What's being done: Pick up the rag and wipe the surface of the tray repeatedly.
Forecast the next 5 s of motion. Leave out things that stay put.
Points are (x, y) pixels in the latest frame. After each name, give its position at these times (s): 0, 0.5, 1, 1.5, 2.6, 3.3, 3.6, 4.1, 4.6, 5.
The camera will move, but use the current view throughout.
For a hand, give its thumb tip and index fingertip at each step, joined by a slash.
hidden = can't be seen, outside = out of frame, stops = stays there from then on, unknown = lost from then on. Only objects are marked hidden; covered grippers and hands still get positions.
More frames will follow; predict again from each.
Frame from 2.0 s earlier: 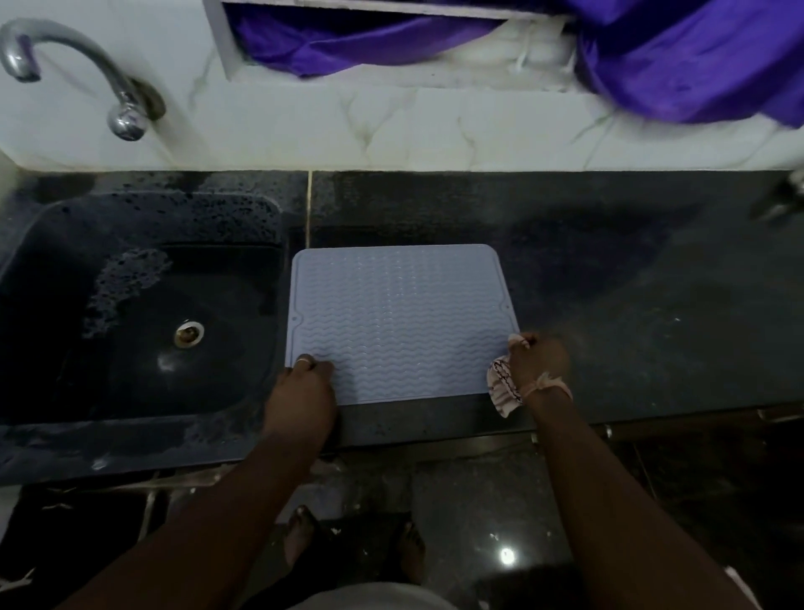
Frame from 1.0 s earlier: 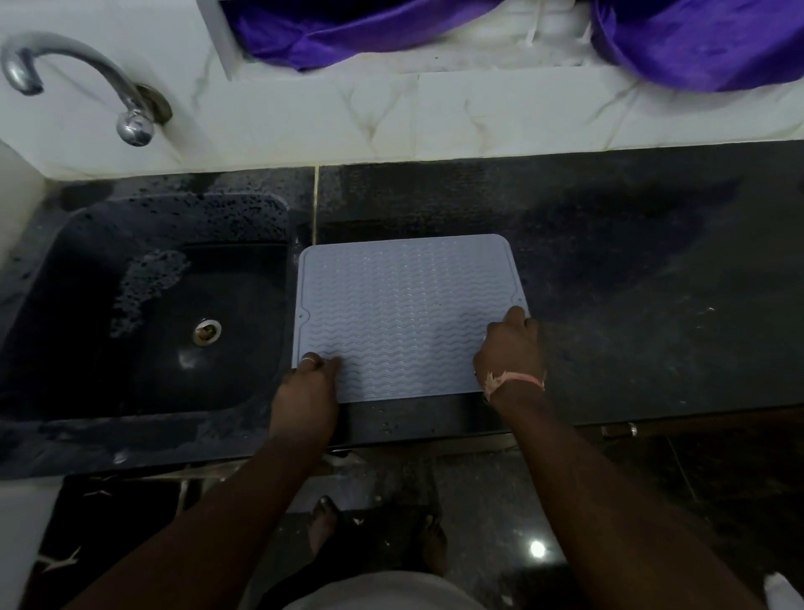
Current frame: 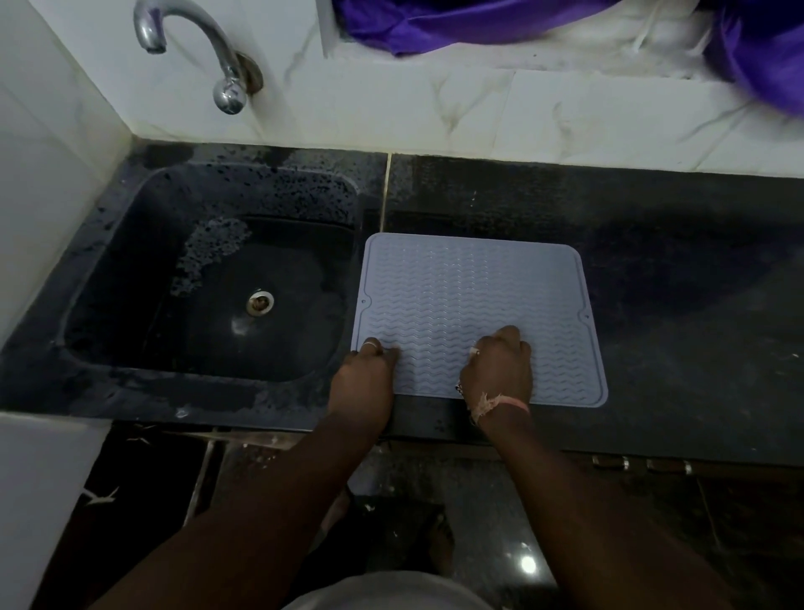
checkered rag: (469, 369) (432, 365) (385, 366) (376, 370) (573, 381) (544, 367) (506, 350) (452, 350) (405, 343) (381, 340)
left hand: (382, 366)/(396, 342) (383, 367)/(378, 339) (355, 369)/(356, 335) (349, 365)/(356, 337) (369, 370)/(373, 340) (375, 374)/(374, 338) (373, 373)/(372, 336) (369, 370)/(369, 334) (367, 367)/(366, 330) (357, 363)/(363, 326)
right hand: (485, 363)/(479, 364) (443, 364)/(440, 361) (392, 355)/(391, 352) (375, 344)/(369, 345) (594, 348)/(585, 349) (562, 348)/(557, 346) (522, 356)/(513, 355) (466, 352)/(459, 353) (409, 351)/(408, 350) (387, 345)/(386, 343)

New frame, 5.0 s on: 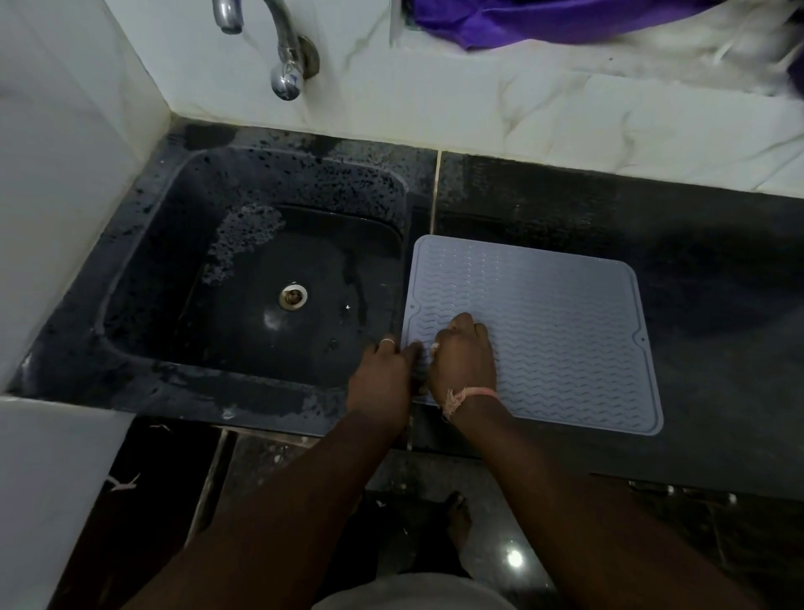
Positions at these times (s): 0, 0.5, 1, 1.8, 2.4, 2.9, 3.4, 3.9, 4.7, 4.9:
checkered rag: (435, 351) (415, 350) (440, 345) (625, 396) (626, 395) (620, 383) (586, 372) (566, 375) (502, 369) (486, 366)
left hand: (410, 374)/(417, 336) (403, 359)/(398, 358) (394, 373)/(400, 360) (461, 386)/(462, 356) (462, 386)/(466, 351) (464, 386)/(470, 347) (466, 384)/(469, 346) (464, 386)/(469, 345) (460, 384)/(465, 339) (438, 375)/(450, 340)
right hand: (441, 356)/(439, 355) (419, 350)/(421, 346) (434, 308)/(425, 310) (638, 360)/(639, 360) (648, 374)/(646, 365) (636, 377)/(629, 379) (594, 373)/(592, 367) (578, 362)/(583, 348) (509, 351)/(507, 347) (494, 349)/(490, 342)

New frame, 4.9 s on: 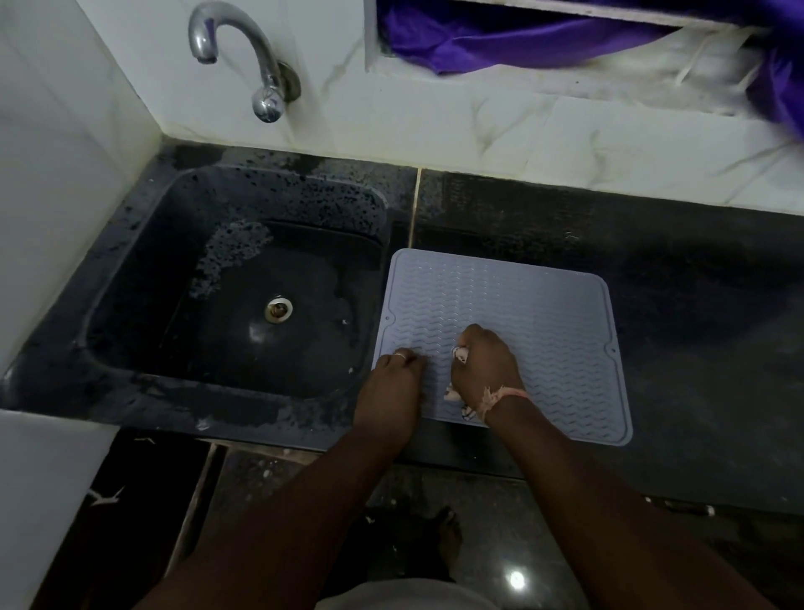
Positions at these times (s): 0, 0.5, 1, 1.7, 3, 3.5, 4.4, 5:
checkered rag: (459, 376) (429, 373) (392, 366) (564, 372) (594, 386) (581, 406) (583, 396) (552, 389)
left hand: (411, 386)/(424, 351) (375, 369)/(394, 351) (375, 374)/(383, 362) (429, 373)/(426, 353) (493, 394)/(487, 357) (492, 393)/(489, 356) (491, 391)/(489, 354) (457, 389)/(479, 360)
right hand: (466, 359)/(462, 353) (434, 354)/(430, 348) (385, 342)/(384, 329) (564, 349)/(549, 347) (599, 391)/(597, 380) (602, 373)/(610, 364) (589, 371)/(591, 377) (558, 365)/(566, 365)

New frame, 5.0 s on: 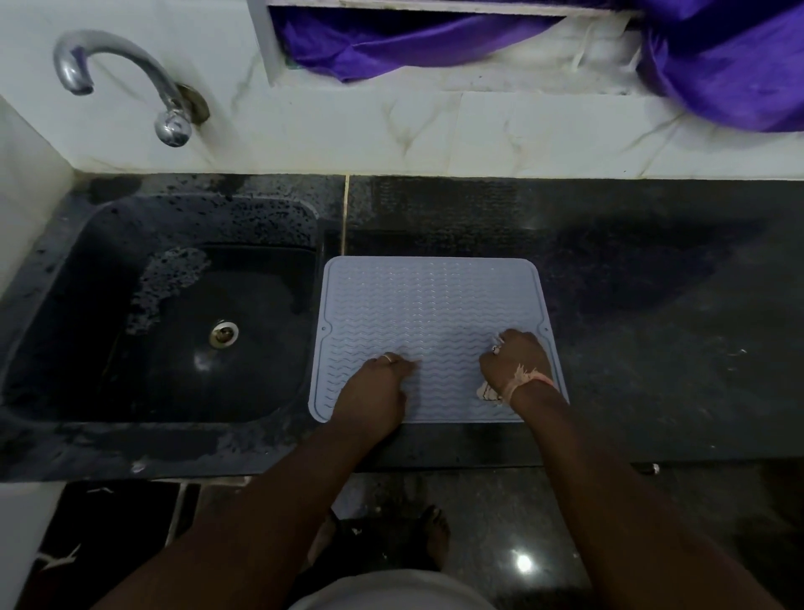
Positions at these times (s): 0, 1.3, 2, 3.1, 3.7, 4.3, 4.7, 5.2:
checkered rag: (490, 376) (406, 369) (365, 371) (343, 365) (423, 356) (489, 366) (583, 343) (561, 332)
left hand: (397, 390)/(416, 358) (333, 383)/(347, 363) (331, 382)/(336, 373) (320, 381)/(327, 369) (416, 346)/(418, 356) (452, 359)/(454, 361) (432, 359)/(433, 353) (418, 370)/(417, 345)
right hand: (493, 351)/(501, 350) (409, 350)/(414, 340) (365, 354)/(373, 341) (331, 353)/(334, 327) (423, 349)/(412, 330) (505, 361)/(504, 348) (560, 336)/(580, 319) (565, 344)/(576, 324)

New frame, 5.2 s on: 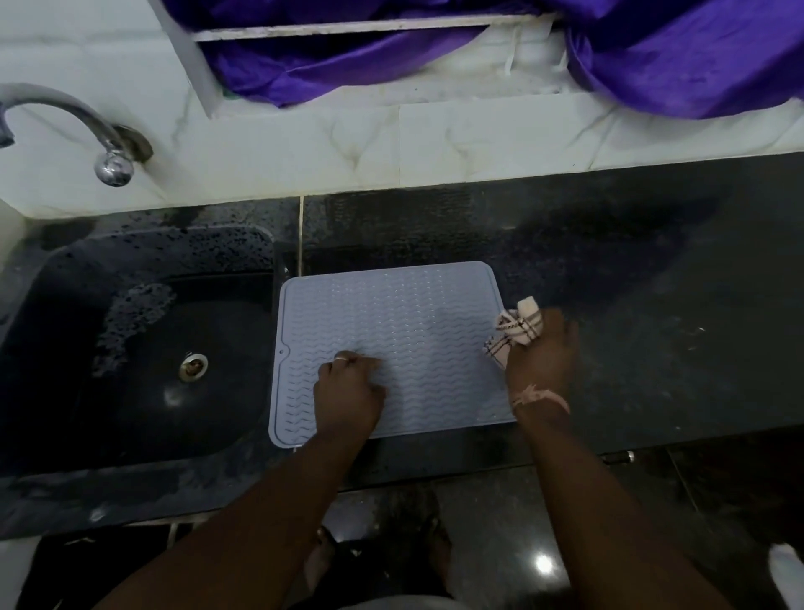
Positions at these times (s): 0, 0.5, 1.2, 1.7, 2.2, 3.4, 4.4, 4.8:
checkered rag: (514, 331) (474, 361) (489, 351) (462, 343) (459, 349) (429, 350) (366, 350) (320, 354)
left hand: (378, 384)/(377, 359) (383, 385)/(377, 358) (382, 384)/(378, 358) (372, 390)/(372, 357) (334, 389)/(325, 363) (314, 401)/(313, 366) (300, 395)/(293, 361) (299, 396)/(287, 359)
right hand: (520, 342)/(528, 321) (473, 370)/(486, 349) (490, 353)/(492, 352) (470, 340)/(470, 353) (454, 346)/(468, 346) (427, 350)/(436, 356) (367, 347)/(374, 358) (321, 355)/(330, 369)

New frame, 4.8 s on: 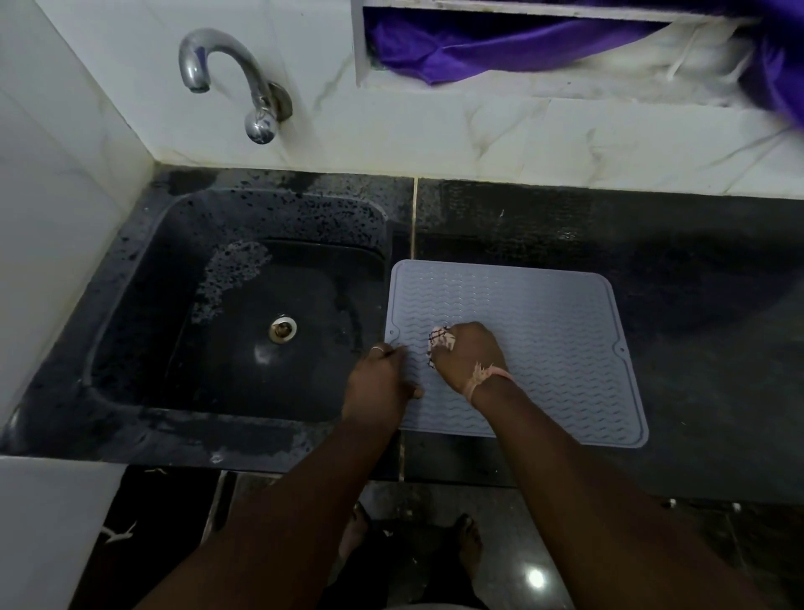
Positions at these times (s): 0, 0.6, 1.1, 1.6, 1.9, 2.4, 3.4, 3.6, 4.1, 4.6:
checkered rag: (440, 342) (425, 343) (610, 353) (602, 335) (567, 334) (499, 329) (413, 334) (456, 328) (601, 330) (541, 321)
left hand: (413, 380)/(404, 341) (396, 374)/(397, 354) (444, 373)/(447, 343) (457, 381)/(453, 342) (458, 381)/(453, 342) (457, 379)/(454, 349) (412, 357)/(397, 334) (428, 369)/(400, 335) (420, 363)/(425, 337) (419, 362)/(426, 332)
right hand: (442, 344)/(448, 359) (417, 337)/(414, 330) (607, 346)/(603, 356) (602, 345)/(600, 349) (571, 343)/(571, 349) (503, 331)/(502, 338) (404, 317)/(400, 321) (456, 316)/(447, 311) (602, 328)/(602, 333) (544, 328)/(545, 331)

